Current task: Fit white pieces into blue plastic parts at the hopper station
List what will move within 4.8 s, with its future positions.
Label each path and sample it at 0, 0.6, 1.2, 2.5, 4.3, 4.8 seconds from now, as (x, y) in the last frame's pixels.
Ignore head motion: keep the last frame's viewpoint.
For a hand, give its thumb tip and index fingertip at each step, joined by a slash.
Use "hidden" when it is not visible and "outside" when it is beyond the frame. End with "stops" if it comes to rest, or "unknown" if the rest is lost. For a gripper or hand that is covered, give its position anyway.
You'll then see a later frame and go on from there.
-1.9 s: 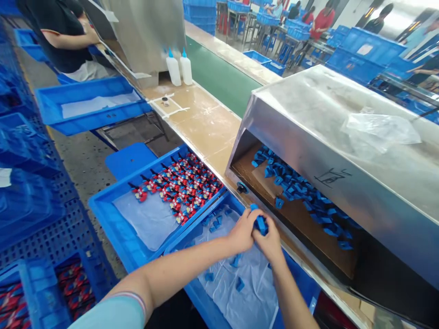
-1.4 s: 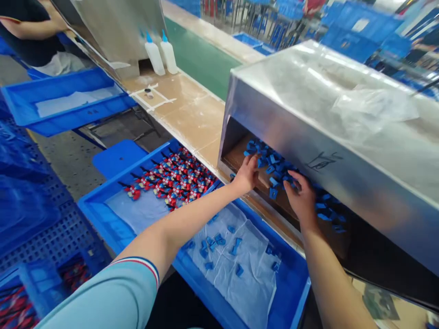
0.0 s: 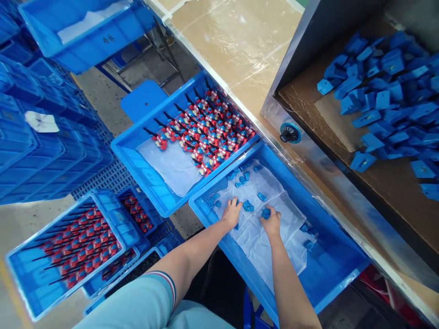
handful of blue plastic parts: (307, 237) (307, 237) (307, 237) (307, 237) hidden (382, 278)
small blue plastic parts: hidden hidden hidden (259, 238) hidden (240, 227)
left hand: (233, 215)/(243, 206) (241, 217)/(247, 204) (245, 222)/(250, 210) (380, 153)/(386, 127) (231, 227)/(236, 219) (229, 223)/(234, 221)
right hand: (262, 218)/(265, 208) (258, 203)/(256, 195) (249, 218)/(247, 209) outside unknown

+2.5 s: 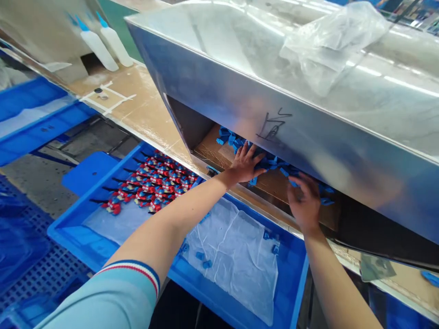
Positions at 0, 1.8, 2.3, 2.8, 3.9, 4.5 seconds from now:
handful of blue plastic parts: (272, 242) hidden (298, 250) hidden hidden hidden
left hand: (264, 168)/(262, 152) (205, 265)/(210, 255) (203, 263)/(208, 258) (203, 262)/(208, 255) (242, 197)/(247, 188) (188, 252)/(191, 237)

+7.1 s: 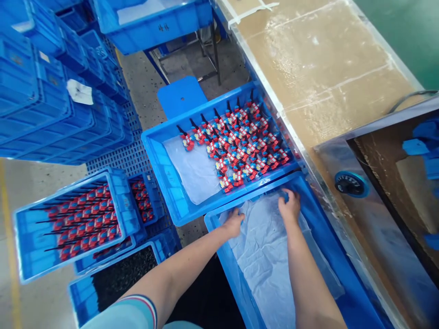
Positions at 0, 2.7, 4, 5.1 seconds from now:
right hand: (278, 198)/(278, 190) (405, 269)/(407, 258) (335, 285)/(331, 266) outside

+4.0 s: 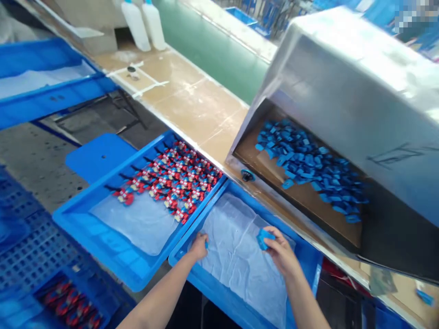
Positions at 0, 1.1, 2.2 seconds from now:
right hand: (262, 237)/(263, 229) outside outside

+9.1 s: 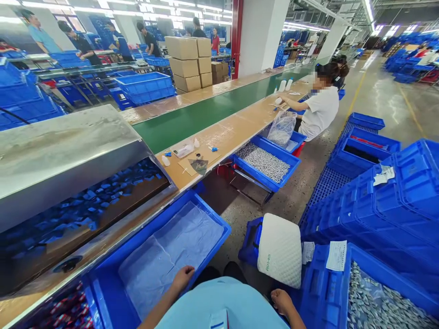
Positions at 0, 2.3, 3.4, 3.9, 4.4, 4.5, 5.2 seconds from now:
blue plastic part with white tip: (213, 149) (213, 149) (214, 153) (206, 168) (207, 172) (208, 173) (204, 186)

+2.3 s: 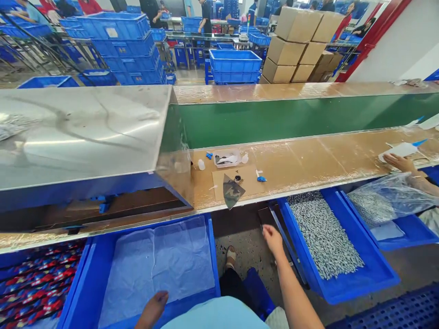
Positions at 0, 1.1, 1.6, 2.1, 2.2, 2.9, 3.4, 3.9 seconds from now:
blue plastic part with white tip: (261, 179) (257, 195) (229, 235) (224, 260) (224, 266) (206, 283) (187, 281) (179, 287)
right hand: (261, 229)/(260, 229) (255, 197)/(255, 194) (230, 240)/(227, 232) (233, 259)/(225, 249) (233, 262)/(225, 256) (218, 283)/(220, 285) (201, 286)/(207, 295) (193, 287)/(193, 279)

